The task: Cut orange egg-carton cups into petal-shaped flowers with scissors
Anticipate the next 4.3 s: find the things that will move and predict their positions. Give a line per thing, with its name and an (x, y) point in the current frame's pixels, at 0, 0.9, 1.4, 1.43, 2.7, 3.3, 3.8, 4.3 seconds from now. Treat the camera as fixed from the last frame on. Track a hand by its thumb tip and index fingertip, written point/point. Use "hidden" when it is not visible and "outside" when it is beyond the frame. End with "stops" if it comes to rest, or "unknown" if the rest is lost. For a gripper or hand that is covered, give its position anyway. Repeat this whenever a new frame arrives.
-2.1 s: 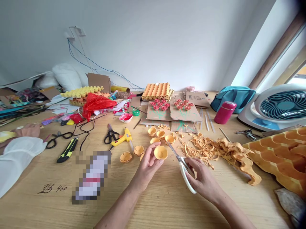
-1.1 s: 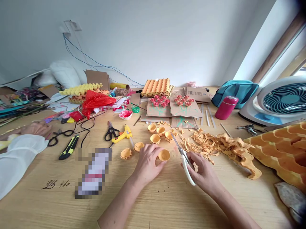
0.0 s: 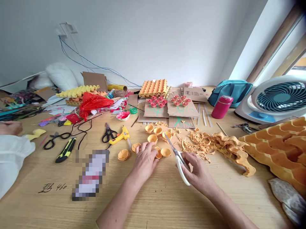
white-handled scissors: (178, 157) (185, 151) (188, 150) (188, 150) (185, 150) (187, 150) (185, 154) (186, 154)
orange egg-carton cup: (158, 153) (135, 136) (169, 156) (170, 157) (170, 163) (172, 162) (178, 174) (171, 162)
left hand: (157, 159)/(158, 157) (132, 138)/(131, 140) (164, 156)/(164, 157) (165, 156)/(165, 157) (165, 157)/(171, 165) (170, 162)/(173, 161) (179, 179)/(180, 172) (172, 166)/(175, 162)
right hand: (178, 164)/(183, 169) (183, 156)/(182, 161) (179, 159)/(180, 153) (179, 159)/(180, 153) (175, 163)/(177, 155) (179, 160)/(179, 155) (182, 170)/(180, 165) (178, 167)/(178, 161)

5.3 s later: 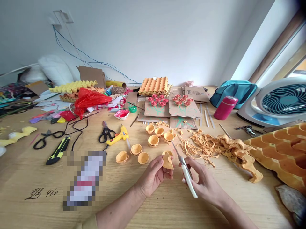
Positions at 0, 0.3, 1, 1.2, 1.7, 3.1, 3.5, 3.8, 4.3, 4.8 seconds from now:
white-handled scissors: (185, 167) (182, 171) (179, 173) (178, 174) (184, 165) (191, 161) (186, 163) (182, 165) (180, 166) (178, 168)
orange egg-carton cup: (167, 161) (163, 157) (162, 155) (162, 155) (165, 158) (175, 166) (168, 160) (164, 157) (163, 155) (161, 155)
left hand: (164, 159)/(172, 159) (158, 154)/(168, 157) (158, 153)/(164, 151) (158, 152)/(165, 150) (162, 158)/(164, 150) (176, 173)/(175, 158) (172, 167)/(165, 157) (168, 164)/(163, 157) (160, 156)/(162, 156) (161, 156)/(160, 149)
right hand: (180, 177)/(184, 175) (180, 179)/(188, 181) (179, 181)/(183, 180) (179, 182)/(182, 181) (182, 169)/(189, 174) (181, 170)/(183, 165) (183, 168)/(185, 173) (180, 170)/(184, 175) (179, 172)/(183, 177) (180, 174)/(183, 175)

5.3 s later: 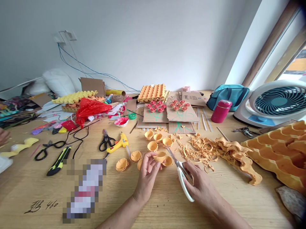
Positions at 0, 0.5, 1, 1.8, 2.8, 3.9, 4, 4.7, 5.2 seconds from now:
white-handled scissors: (179, 169) (178, 173) (178, 174) (179, 175) stops
orange egg-carton cup: (160, 156) (159, 157) (162, 160) (162, 161) (164, 164) (166, 166) (165, 166) (165, 166) (163, 165)
left hand: (158, 161)/(157, 156) (160, 165)/(153, 153) (162, 166)/(158, 153) (163, 167)/(159, 154) (164, 171)/(161, 158) (165, 171)/(163, 160) (165, 170)/(163, 159) (164, 169)/(163, 158) (160, 167)/(160, 157)
right hand: (179, 175)/(186, 180) (176, 179)/(181, 185) (177, 180)/(181, 183) (178, 181)/(186, 186) (178, 180)/(183, 182) (179, 179)/(185, 182) (180, 179)/(186, 183) (179, 181)/(182, 180) (180, 181)/(188, 185)

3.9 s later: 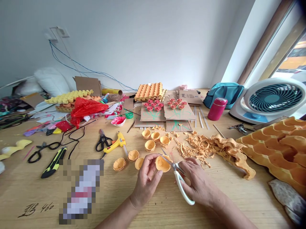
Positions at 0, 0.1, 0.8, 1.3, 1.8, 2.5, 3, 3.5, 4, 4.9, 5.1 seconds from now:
left hand: (162, 169)/(160, 158) (162, 168)/(160, 157) (161, 167)/(160, 156) (157, 165)/(157, 155) (157, 164)/(159, 157) (151, 158)/(155, 155) (163, 168)/(163, 159) (155, 163)/(159, 156) (158, 166)/(163, 161) (160, 167)/(161, 157) (161, 169)/(163, 159)

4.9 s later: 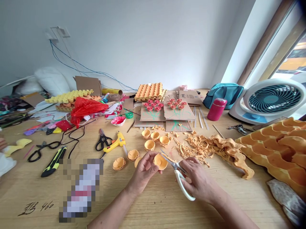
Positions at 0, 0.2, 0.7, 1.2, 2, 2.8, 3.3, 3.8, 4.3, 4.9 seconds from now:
orange egg-carton cup: (160, 162) (162, 164) (159, 161) (162, 166) (163, 165) (163, 167) (162, 168) (162, 171) (159, 169) (159, 170)
left hand: (159, 166)/(161, 157) (160, 168)/(163, 159) (154, 161)/(159, 156) (157, 163)/(162, 161) (160, 166)/(163, 159) (159, 163)/(163, 161) (158, 162)/(164, 161) (159, 163)/(165, 163) (155, 160)/(163, 162) (154, 160)/(163, 163)
right hand: (177, 175)/(184, 179) (177, 177)/(182, 177) (177, 178)/(187, 181) (177, 179)/(183, 178) (177, 177)/(184, 176) (177, 177)/(182, 176) (177, 181)/(186, 182) (177, 181)/(182, 181) (177, 183)/(186, 185) (177, 182)/(185, 186)

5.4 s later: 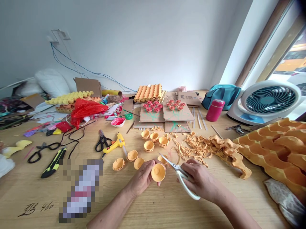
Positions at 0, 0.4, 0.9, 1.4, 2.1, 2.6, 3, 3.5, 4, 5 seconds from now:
white-handled scissors: (179, 172) (186, 156) (178, 157) (187, 152) (184, 155) (182, 157) (182, 157) (182, 157) stops
orange egg-carton cup: (158, 172) (161, 168) (159, 163) (160, 164) (163, 165) (160, 165) (157, 166) (151, 156) (153, 160) (152, 162)
left hand: (155, 161)/(164, 169) (157, 162)/(166, 161) (155, 161)/(162, 155) (156, 166)/(162, 156) (163, 174)/(164, 157) (165, 172)/(166, 157) (163, 171)/(162, 158) (152, 160)/(155, 148) (155, 165)/(155, 159) (156, 169)/(153, 155)
right hand: (179, 175)/(187, 181) (187, 161)/(195, 167) (180, 163)/(183, 165) (189, 157)/(191, 157) (184, 162)/(188, 165) (182, 164)/(186, 167) stops

